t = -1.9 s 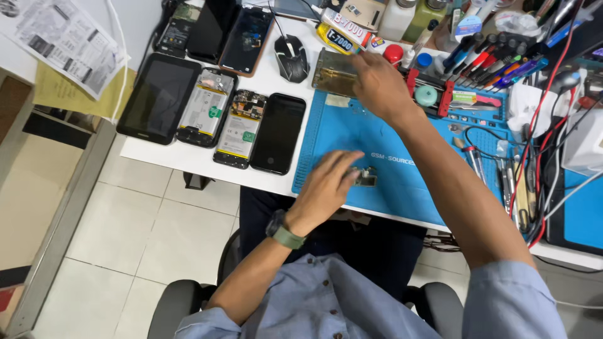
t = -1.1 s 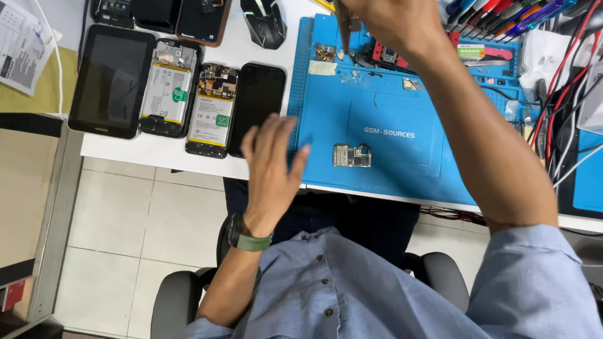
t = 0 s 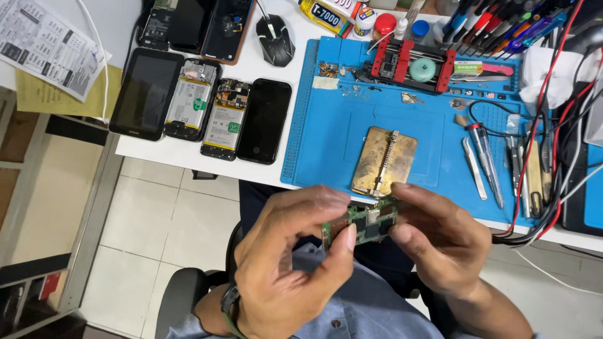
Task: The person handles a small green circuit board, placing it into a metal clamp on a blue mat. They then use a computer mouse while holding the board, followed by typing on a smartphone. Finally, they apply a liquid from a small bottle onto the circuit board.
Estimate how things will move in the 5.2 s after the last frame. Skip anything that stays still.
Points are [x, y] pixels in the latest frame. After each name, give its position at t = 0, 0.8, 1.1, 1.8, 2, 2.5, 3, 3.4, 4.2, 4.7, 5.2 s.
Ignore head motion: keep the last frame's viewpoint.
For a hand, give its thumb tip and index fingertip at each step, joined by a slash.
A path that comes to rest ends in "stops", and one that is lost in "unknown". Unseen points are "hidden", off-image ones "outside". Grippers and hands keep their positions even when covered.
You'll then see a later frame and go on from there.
small green circuit board: [361, 224] [352, 280] [349, 280] [340, 249] [347, 245] [354, 240] [347, 243] [348, 256] [351, 267] [381, 219] [419, 186]
left hand: [350, 227]/[336, 208] [368, 327]/[323, 298] [368, 327]/[325, 296] [302, 243]/[322, 189] [309, 235]/[332, 187] [313, 232]/[338, 185] [333, 270]/[287, 206] [344, 288]/[286, 220] [362, 303]/[283, 238] [377, 236]/[371, 193] [365, 194]/[368, 181]
right hand: [398, 240]/[411, 187] [373, 260]/[364, 219] [370, 258]/[360, 219] [374, 281]/[371, 231] [378, 275]/[378, 231] [383, 267]/[383, 226] [401, 277]/[379, 220] [399, 272]/[374, 228] [397, 272]/[368, 226] [385, 241]/[390, 196] [413, 204]/[427, 175]

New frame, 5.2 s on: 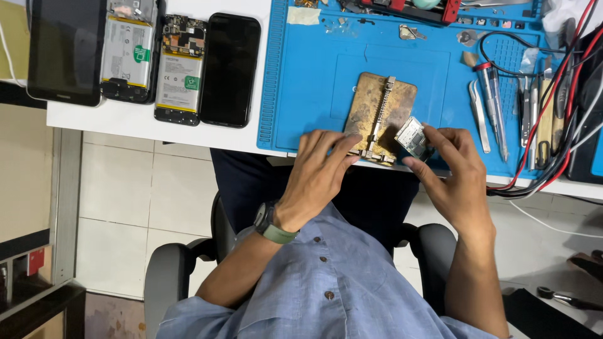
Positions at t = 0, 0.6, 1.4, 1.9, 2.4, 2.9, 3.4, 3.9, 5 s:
small green circuit board: [416, 140] [474, 166] [459, 166] [398, 141] [394, 136] stops
brass board clamp with spring: [380, 118] [385, 121] [386, 110] stops
left hand: [355, 156]/[358, 140] [395, 131]/[384, 113] [382, 152]/[367, 145] [374, 144]/[382, 122] [380, 147]/[384, 117] stops
right hand: [409, 162]/[426, 126] [500, 185]/[448, 146] [495, 185]/[434, 154] [400, 158]/[415, 110] [394, 152]/[411, 111] [395, 148]/[416, 115] [395, 146]/[416, 115] [411, 148]/[423, 114] [403, 149]/[423, 113]

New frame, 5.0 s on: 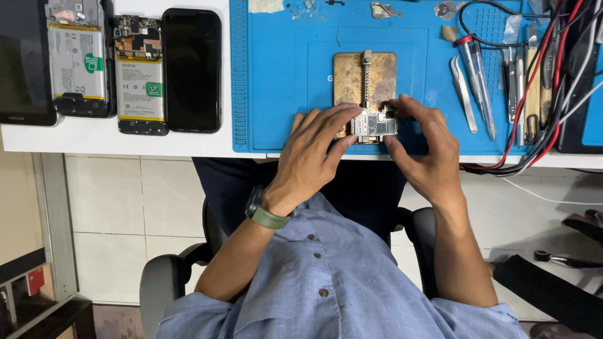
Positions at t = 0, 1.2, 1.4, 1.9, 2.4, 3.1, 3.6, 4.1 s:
small green circuit board: [374, 123] [375, 120] [373, 121] [374, 125] [373, 124] [375, 125] [377, 136] [377, 137]
left hand: [356, 136]/[362, 109] [351, 133]/[358, 108] [345, 129]/[357, 110] [354, 139]/[356, 112] [350, 137]/[356, 111] [353, 136]/[356, 110] [347, 186]/[368, 191] unknown
right hand: [384, 136]/[401, 96] [388, 137]/[406, 105] [389, 144]/[409, 113] [388, 149]/[408, 115] [387, 148]/[405, 113] [387, 147]/[406, 114] [390, 151]/[410, 117] [391, 148]/[411, 117]

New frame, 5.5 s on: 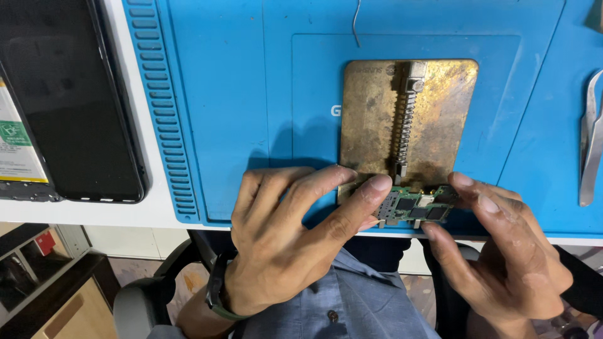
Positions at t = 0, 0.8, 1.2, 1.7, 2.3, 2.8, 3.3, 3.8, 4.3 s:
small green circuit board: [413, 203] [407, 202] [407, 201] [406, 201] outside outside outside [39, 232] [11, 205]
left hand: [376, 207]/[386, 185] [380, 225]/[381, 179] [383, 220]/[380, 173] [382, 219]/[380, 173] outside outside outside outside/[22, 198] outside
right hand: [427, 225]/[480, 198] [427, 221]/[473, 194] [430, 220]/[471, 192] [430, 217]/[475, 191] [392, 271]/[443, 200] outside outside outside outside

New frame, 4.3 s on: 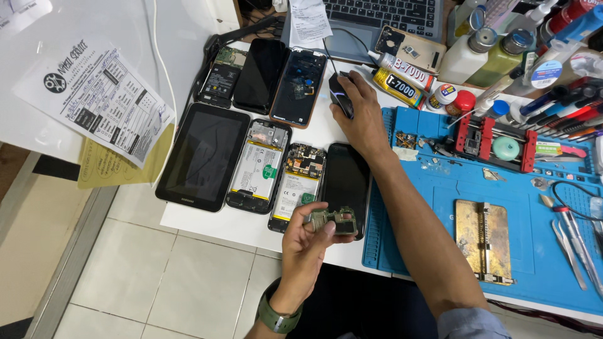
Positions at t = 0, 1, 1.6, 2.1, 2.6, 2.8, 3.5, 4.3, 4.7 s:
small green circuit board: [333, 221] [337, 224] [329, 219] [286, 229] [265, 237] [260, 235] [221, 251] [197, 276] [202, 281]
left hand: [331, 225]/[328, 206] [331, 225]/[340, 213] [319, 221]/[333, 206] [278, 243]/[289, 209] [223, 246]/[263, 205] [220, 248]/[260, 204] [179, 279]/[218, 216] [140, 282]/[207, 241] [145, 287]/[213, 249]

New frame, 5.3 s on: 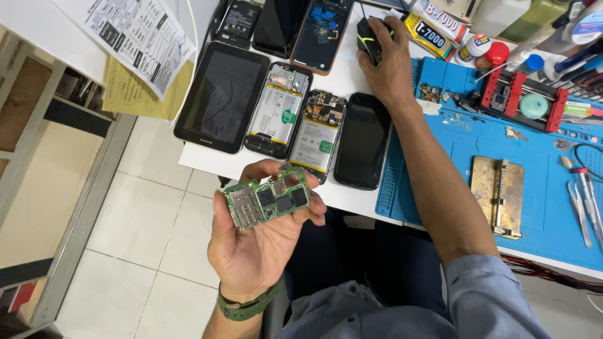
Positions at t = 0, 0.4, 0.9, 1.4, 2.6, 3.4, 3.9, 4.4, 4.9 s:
small green circuit board: [268, 198] [264, 194] [266, 191] [270, 180] [275, 184] [273, 185] stops
left hand: [218, 196]/[278, 173] [215, 192]/[273, 170] [220, 188]/[277, 171] [227, 180]/[281, 163] [233, 184]/[286, 167] [231, 185]/[284, 168] stops
right hand: [359, 50]/[369, 20] [361, 49]/[371, 19] [363, 46]/[380, 11] [359, 53]/[366, 22] [353, 51]/[367, 21] [357, 49]/[364, 23] [361, 49]/[368, 23] [362, 49]/[369, 23] [364, 53]/[370, 28]

